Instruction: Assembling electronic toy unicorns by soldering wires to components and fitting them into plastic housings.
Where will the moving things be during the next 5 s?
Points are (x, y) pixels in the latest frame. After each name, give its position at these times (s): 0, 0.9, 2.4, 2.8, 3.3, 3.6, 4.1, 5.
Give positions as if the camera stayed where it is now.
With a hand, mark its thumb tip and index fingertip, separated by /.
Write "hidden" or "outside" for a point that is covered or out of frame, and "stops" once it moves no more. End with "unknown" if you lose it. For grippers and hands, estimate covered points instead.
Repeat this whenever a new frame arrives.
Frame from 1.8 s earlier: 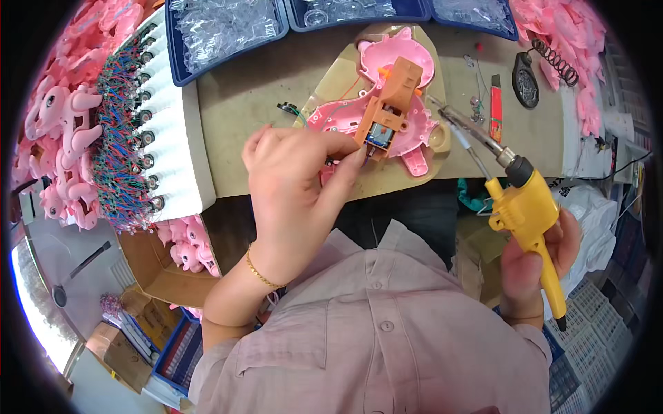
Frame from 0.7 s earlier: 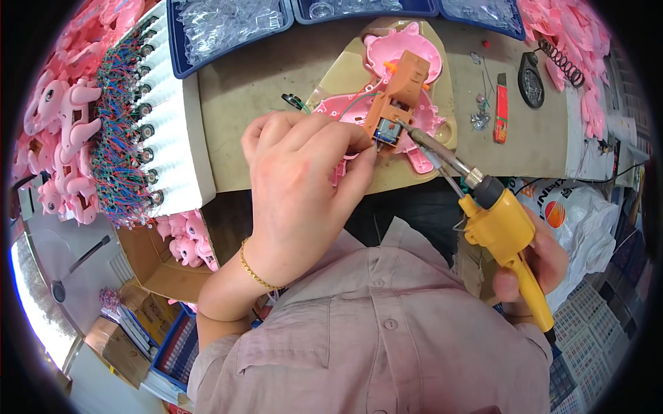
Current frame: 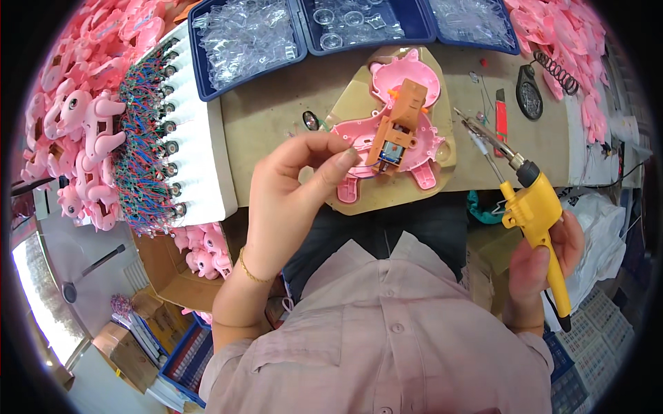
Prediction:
yellow soldering gun: (535, 205) (494, 237) (503, 236) (544, 210) (564, 195) (559, 187) (530, 195) (485, 112)
brown plastic gearbox: (399, 126) (399, 126) (399, 126) (399, 126) (411, 100) (385, 133) (374, 116) (374, 116)
multicolored wire harness with LED: (355, 155) (361, 187) (362, 187) (296, 124) stops
left hand: (348, 160)/(347, 148) (381, 180)/(375, 180) (382, 180)/(376, 182) (371, 193)/(376, 174) (422, 171)/(430, 162) (369, 120)/(361, 106) (380, 151)/(378, 143) (411, 182)/(412, 172)
right hand: (536, 265)/(561, 209) (492, 291)/(536, 228) (497, 309)/(532, 246) (547, 258)/(569, 211) (573, 233)/(584, 197) (573, 224)/(580, 188) (526, 250)/(556, 190) (452, 182)/(468, 151)

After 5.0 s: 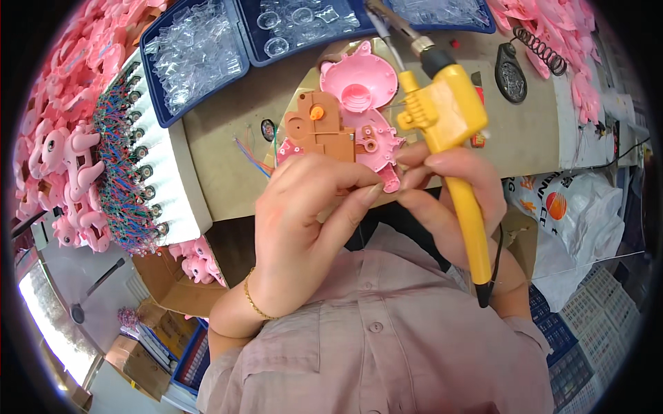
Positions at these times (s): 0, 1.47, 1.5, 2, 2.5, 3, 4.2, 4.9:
yellow soldering gun: (448, 109) (465, 216) (464, 215) (463, 220) (455, 219) (471, 211) (574, 101) (574, 101)
brown plastic gearbox: (323, 129) (323, 129) (323, 129) (323, 129) (323, 129) (323, 129) (326, 155) (367, 172)
multicolored wire harness with LED: (255, 159) (255, 159) (255, 159) (255, 159) (255, 159) (255, 159) (286, 178) (297, 139)
left hand: (365, 194)/(364, 185) (341, 160)/(333, 161) (341, 159)/(334, 161) (343, 157)/(338, 159) (341, 159)/(336, 162) (347, 151)/(340, 155) (317, 210)/(307, 199) (294, 177)/(297, 164)
right hand: (414, 189)/(425, 158) (466, 277)/(509, 219) (464, 276)/(509, 219) (463, 279)/(500, 235) (465, 305)/(505, 230) (478, 296)/(513, 224) (323, 104)/(316, 94) (404, 162)/(403, 140)

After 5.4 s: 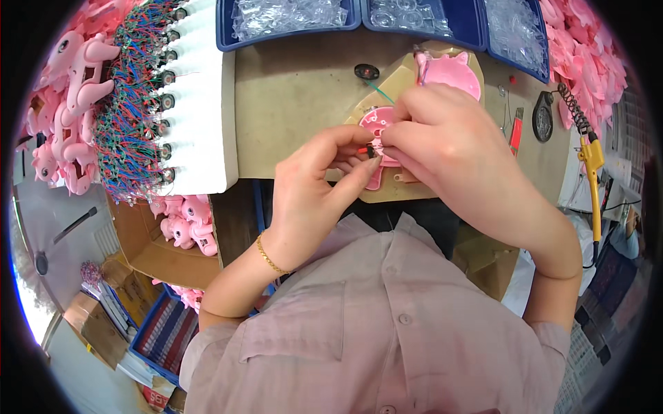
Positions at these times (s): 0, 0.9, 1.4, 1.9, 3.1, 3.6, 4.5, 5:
brown plastic gearbox: (445, 163) (436, 160) (436, 160) (422, 194) (410, 189) stops
multicolored wire harness with LED: (375, 148) (391, 119) (399, 103) (418, 89) (430, 106) (412, 91) (414, 101) (413, 101)
left hand: (372, 162)/(364, 134) (343, 173)/(360, 141) (332, 161)/(338, 126) (413, 111)/(404, 109) (411, 122)/(417, 94) (408, 102)/(402, 89) (406, 113)/(398, 97) (404, 112)/(401, 99)
right hand: (401, 159)/(398, 140) (374, 132)/(372, 103) (465, 127)/(464, 102) (454, 210)/(462, 203) (474, 172)/(472, 162) (418, 139)/(420, 129) (419, 140)/(416, 125) (418, 136)/(416, 124)

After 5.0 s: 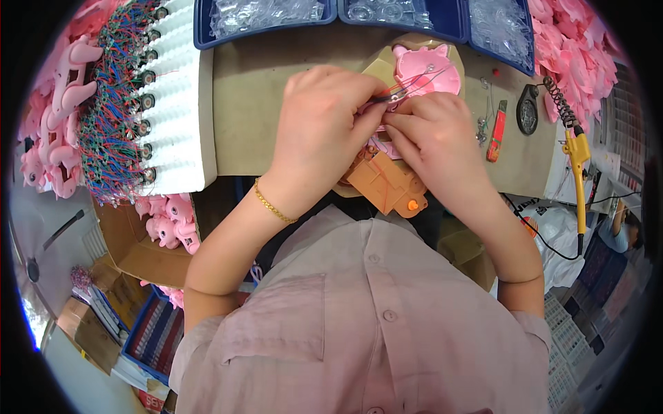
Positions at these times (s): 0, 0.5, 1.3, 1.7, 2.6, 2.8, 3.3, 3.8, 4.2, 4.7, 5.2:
brown plastic gearbox: (386, 184) (386, 184) (384, 184) (397, 149) (392, 136) (408, 130) stops
small round speaker: (339, 73) (339, 73) (339, 73) (339, 73) (339, 73) (339, 73) (339, 73) (339, 73) (339, 73) (382, 80) (420, 90)
multicolored wire harness with LED: (390, 94) (395, 94) (391, 66) (365, 68) (365, 68) (365, 68) (365, 68) (363, 85) (382, 104) (383, 118) (389, 121)
left hand: (380, 105)/(377, 92) (381, 107)/(376, 91) (379, 85)/(368, 72) (332, 98)/(327, 79) (326, 175)/(348, 142) (361, 144)/(385, 106) (369, 141)/(379, 117) (372, 97)/(360, 85) (369, 121)/(386, 109) (372, 121)/(368, 106) (374, 127)/(380, 114)
right hand: (395, 130)/(393, 117) (400, 130)/(400, 121) (393, 218)/(411, 161) (416, 170)/(407, 119) (416, 164)/(402, 109) (439, 159)/(448, 109) (433, 118)/(423, 87) (408, 83)/(412, 75) (373, 59)/(373, 50) (412, 81)/(409, 65) (430, 95)/(428, 82)

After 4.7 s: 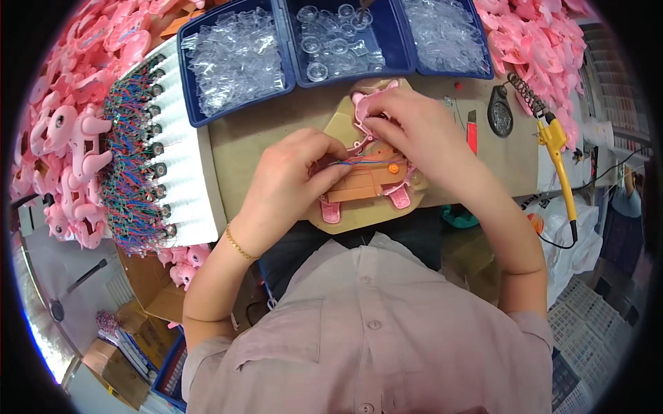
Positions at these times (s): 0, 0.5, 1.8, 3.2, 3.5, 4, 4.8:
small round speaker: (347, 131) (381, 130) stops
multicolored wire harness with LED: (354, 161) (359, 163) (375, 183) (362, 165) (358, 167) (355, 172) (353, 173)
left hand: (343, 168)/(338, 156) (345, 173)/(349, 160) (352, 205)/(361, 172) (378, 207)/(385, 195) (354, 201)/(365, 183) (366, 212)/(381, 191) (370, 213)/(379, 194)
right hand: (373, 123)/(369, 109) (394, 130)/(390, 119) (410, 228)/(407, 215) (427, 211)/(430, 203) (426, 198)/(431, 193) (417, 165)/(416, 157) (417, 174)/(414, 166)

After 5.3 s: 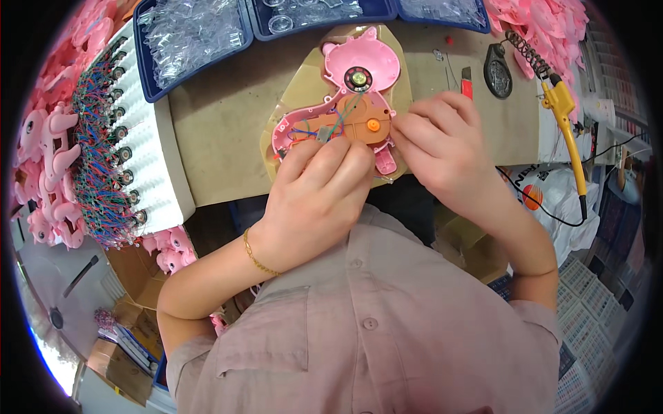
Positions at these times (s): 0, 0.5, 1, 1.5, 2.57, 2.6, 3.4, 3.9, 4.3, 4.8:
pink unicorn shell half with legs: hidden hidden hidden hidden (75, 100) (75, 118) (275, 111) (151, 163) (175, 144) (271, 109)
clear round plastic cap: hidden hidden hidden hidden (446, 124) (437, 139) (418, 134) (404, 131) (401, 128) hidden
left hand: (348, 182)/(357, 161) (348, 181)/(367, 153) (347, 191)/(355, 168) (262, 146)/(276, 95) (46, 126)/(61, 104) (50, 154)/(68, 122) (216, 164)/(198, 74) (149, 224)/(160, 144) (173, 179)/(191, 139) (282, 146)/(276, 121)
right hand: (408, 147)/(399, 130) (406, 146)/(398, 127) (410, 129)/(413, 119) outside (441, 127)/(432, 95) (436, 149)/(429, 117) (384, 135)/(337, 21) (405, 158)/(405, 136) (396, 178)/(380, 170) (348, 162)/(344, 154)

